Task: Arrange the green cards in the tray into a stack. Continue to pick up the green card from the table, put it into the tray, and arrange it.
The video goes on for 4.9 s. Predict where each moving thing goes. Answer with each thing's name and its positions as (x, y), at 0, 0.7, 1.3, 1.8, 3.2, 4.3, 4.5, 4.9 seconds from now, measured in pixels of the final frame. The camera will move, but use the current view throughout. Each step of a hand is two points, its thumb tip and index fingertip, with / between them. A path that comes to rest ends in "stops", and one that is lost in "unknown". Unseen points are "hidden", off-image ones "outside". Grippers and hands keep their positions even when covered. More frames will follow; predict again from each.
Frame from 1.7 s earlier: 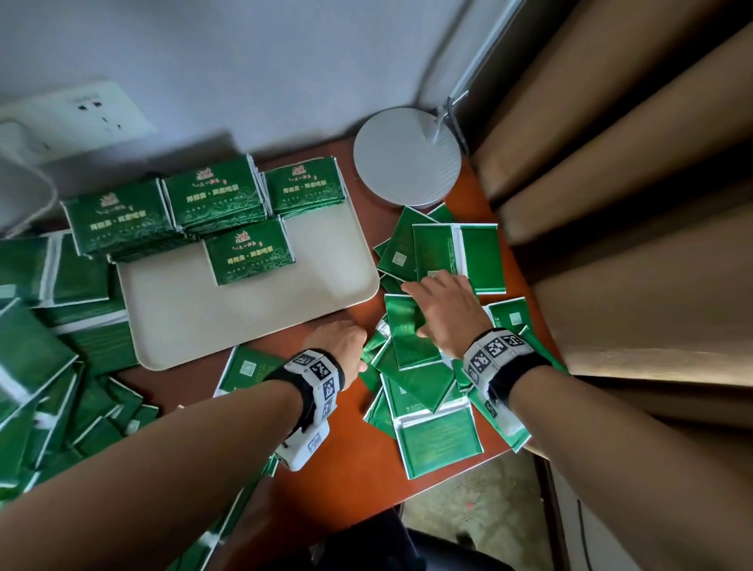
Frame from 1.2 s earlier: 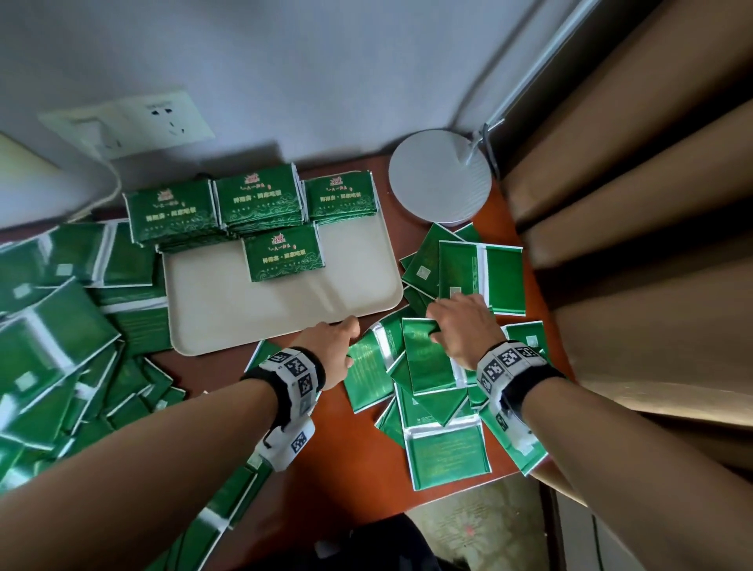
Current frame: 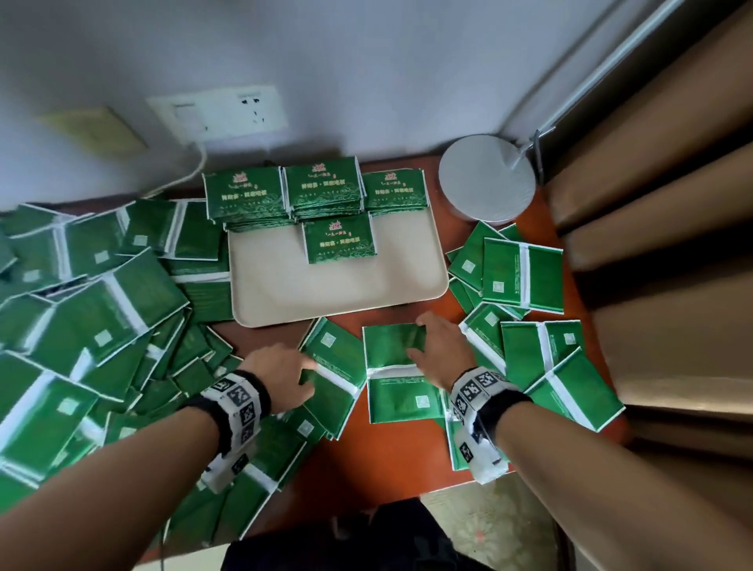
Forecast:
green card with white stripe: (331, 377) (303, 381) (310, 391) (312, 388) (322, 414) (334, 403) (337, 400) (336, 407)
green card with white stripe: (400, 372) (374, 371) (370, 375) (375, 375) (379, 436) (358, 451) (355, 454) (355, 442)
left hand: (315, 375)/(324, 359) (305, 362)/(295, 356) (314, 359)/(320, 327) (309, 352)/(310, 346) (305, 404)/(308, 388) (316, 406)/(312, 391) (297, 403)/(309, 390) (306, 396)/(310, 409)
right hand: (411, 349)/(419, 322) (377, 359)/(377, 321) (382, 364)/(375, 319) (383, 368)/(383, 336) (377, 403)/(378, 376) (369, 429)/(370, 425) (381, 419)/(372, 411) (376, 412)/(367, 398)

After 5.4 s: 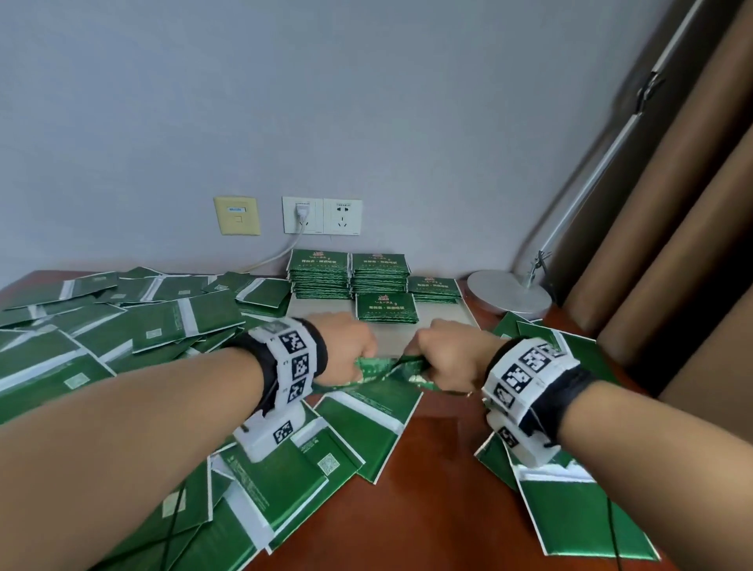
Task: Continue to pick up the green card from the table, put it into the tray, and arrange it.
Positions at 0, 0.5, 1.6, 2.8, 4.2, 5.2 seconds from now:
green card with white stripe: (369, 371) (398, 299) (406, 308) (381, 304) stops
green card with white stripe: (414, 372) (434, 264) (424, 280) (438, 286) stops
green card with white stripe: (371, 418) (371, 418) (371, 418) (403, 428) (384, 410) (412, 412)
green card with white stripe: (537, 403) (537, 403) (537, 403) (485, 408) (461, 422) (453, 407)
left hand: (362, 374)/(354, 367) (375, 295)/(384, 292) (397, 312)/(425, 294) (393, 405)/(418, 393) (368, 401)/(388, 357) (391, 425)/(403, 392)
right hand: (431, 370)/(420, 375) (454, 273)/(442, 270) (438, 297)/(428, 280) (505, 424)/(496, 398) (468, 422)/(459, 374) (470, 443)/(463, 407)

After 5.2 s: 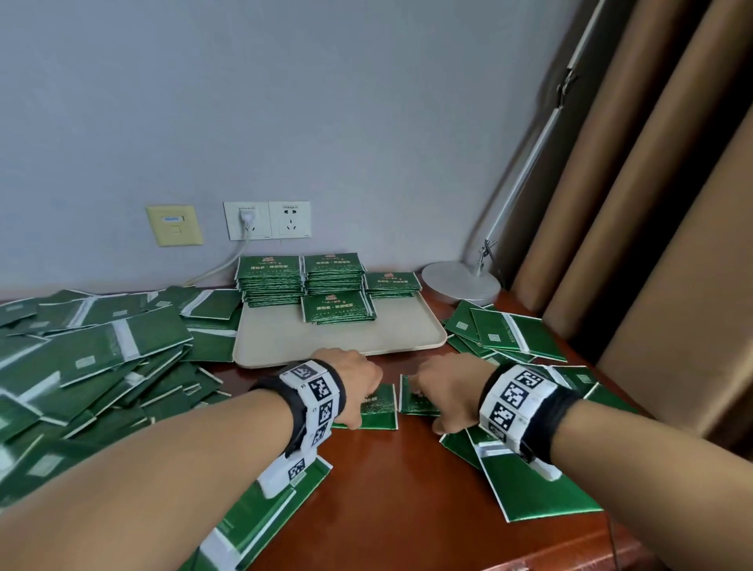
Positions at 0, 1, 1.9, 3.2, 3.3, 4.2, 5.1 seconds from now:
green card with white stripe: (374, 409) (390, 410) (384, 405) (353, 302) (353, 304) (351, 303) (339, 304)
green card with white stripe: (416, 398) (406, 393) (407, 393) (379, 277) (377, 277) (381, 277) (391, 279)
green card with white stripe: (459, 447) (459, 447) (459, 447) hidden hidden hidden (474, 454)
green card with white stripe: (532, 477) (532, 477) (532, 477) (532, 477) (532, 477) (532, 477) (509, 456)
left hand: (356, 424)/(365, 390) (381, 427)/(374, 396) (362, 401)/(384, 384) (339, 311)/(341, 297) (342, 316)/(344, 298) (335, 314)/(358, 292) (471, 442)/(467, 435)
right hand: (434, 431)/(425, 397) (419, 404)/(416, 384) (425, 404)/(417, 381) (397, 269)/(396, 272) (390, 277)/(393, 279) (388, 291)/(381, 275) (516, 444)/(491, 399)

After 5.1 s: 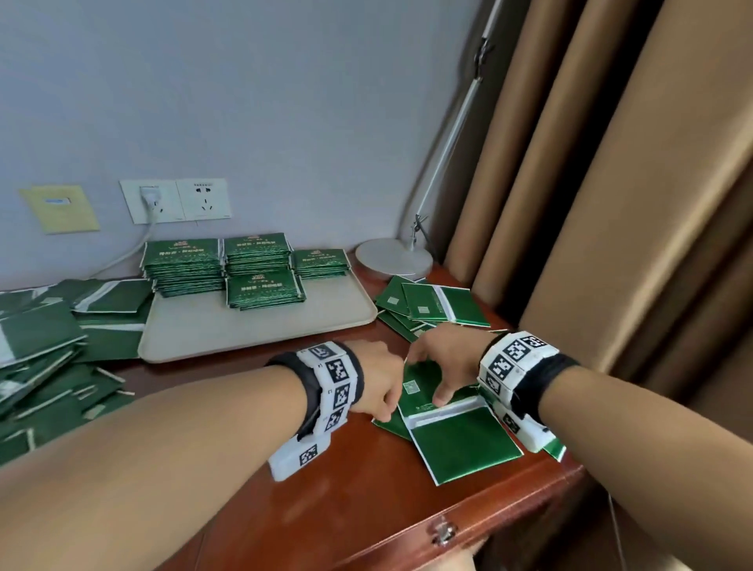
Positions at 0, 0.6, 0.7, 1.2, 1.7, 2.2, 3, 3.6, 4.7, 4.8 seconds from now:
green card with white stripe: (393, 424) (367, 417) (356, 418) (280, 407) (282, 414) (277, 406) (284, 398) (279, 392) (288, 387) (289, 387)
green card with white stripe: (452, 421) (427, 402) (419, 397) (377, 386) (380, 389) (382, 394) (382, 395) (363, 380) (332, 375) (334, 375)
left hand: (393, 412)/(392, 406) (349, 422)/(367, 409) (340, 424)/(355, 411) (227, 432)/(242, 420) (289, 415)/(306, 379) (267, 395)/(280, 357) (275, 386)/(277, 352) (261, 381)/(278, 368) (276, 400)/(259, 391) (264, 402)/(266, 387)
right hand: (438, 409)/(416, 369) (411, 390)/(408, 356) (404, 387)/(401, 354) (364, 379)/(356, 357) (359, 381)/(346, 340) (359, 379)/(347, 338) (357, 383)/(344, 349) (353, 369)/(343, 358) (328, 390)/(335, 371) (343, 391)/(338, 369)

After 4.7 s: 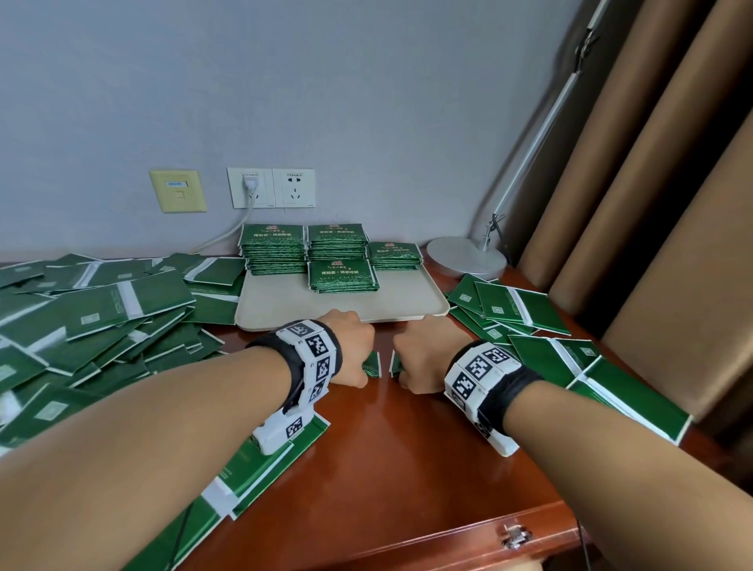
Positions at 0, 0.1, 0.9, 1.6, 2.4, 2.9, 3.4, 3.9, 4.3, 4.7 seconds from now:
green card with white stripe: (371, 365) (369, 366) (369, 317) (354, 260) (350, 268) (341, 270) stops
green card with white stripe: (398, 365) (400, 366) (401, 323) (385, 228) (381, 250) (394, 248) stops
green card with white stripe: hidden hidden hidden (509, 378) (509, 378) (509, 378) (509, 378) (509, 378) (510, 398) (482, 384)
green card with white stripe: hidden hidden hidden (538, 375) (538, 375) (538, 375) (538, 375) (533, 367) (509, 366) (505, 365)
left hand: (356, 377)/(342, 366) (344, 378)/(345, 365) (354, 322)/(342, 318) (335, 260)/(347, 258) (348, 282)/(358, 255) (357, 281)/(365, 244) (431, 360)/(426, 334) (503, 417)/(520, 384) (486, 412)/(510, 380) (475, 397)/(487, 385)
right hand: (404, 375)/(411, 358) (418, 377)/(414, 356) (410, 318)/(406, 318) (401, 230)/(389, 228) (383, 259)/(381, 242) (404, 259)/(399, 235) (492, 352)/(502, 329) (527, 378)/(549, 363) (505, 381)/(506, 348) (500, 376)/(503, 347)

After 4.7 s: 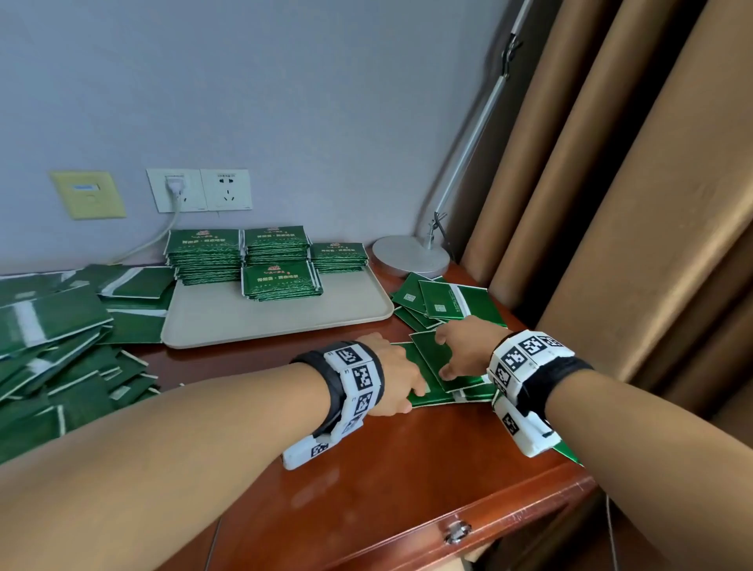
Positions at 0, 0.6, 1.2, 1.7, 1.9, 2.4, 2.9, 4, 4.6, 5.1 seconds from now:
green card with white stripe: (426, 383) (339, 397) (297, 392) (292, 404) (293, 404) (293, 398) (301, 390) (306, 390) (313, 385) (315, 381)
green card with white stripe: (447, 363) (379, 377) (360, 366) (382, 376) (383, 375) (378, 383) (376, 398) (374, 390) (353, 370) (347, 364)
left hand: (415, 399)/(428, 386) (307, 418)/(288, 401) (298, 414)/(277, 395) (279, 390)/(314, 349) (278, 395)/(312, 340) (292, 383)/(298, 335) (282, 414)/(284, 378) (275, 417)/(294, 373) (271, 405)/(293, 373) (290, 394)/(287, 378)
right hand: (440, 375)/(444, 345) (347, 391)/(367, 357) (396, 391)/(351, 370) (378, 380)/(364, 348) (378, 380)/(369, 341) (373, 391)/(364, 340) (367, 413)/(362, 352) (363, 391)/(354, 355) (381, 399)/(369, 375) (363, 377)/(357, 361)

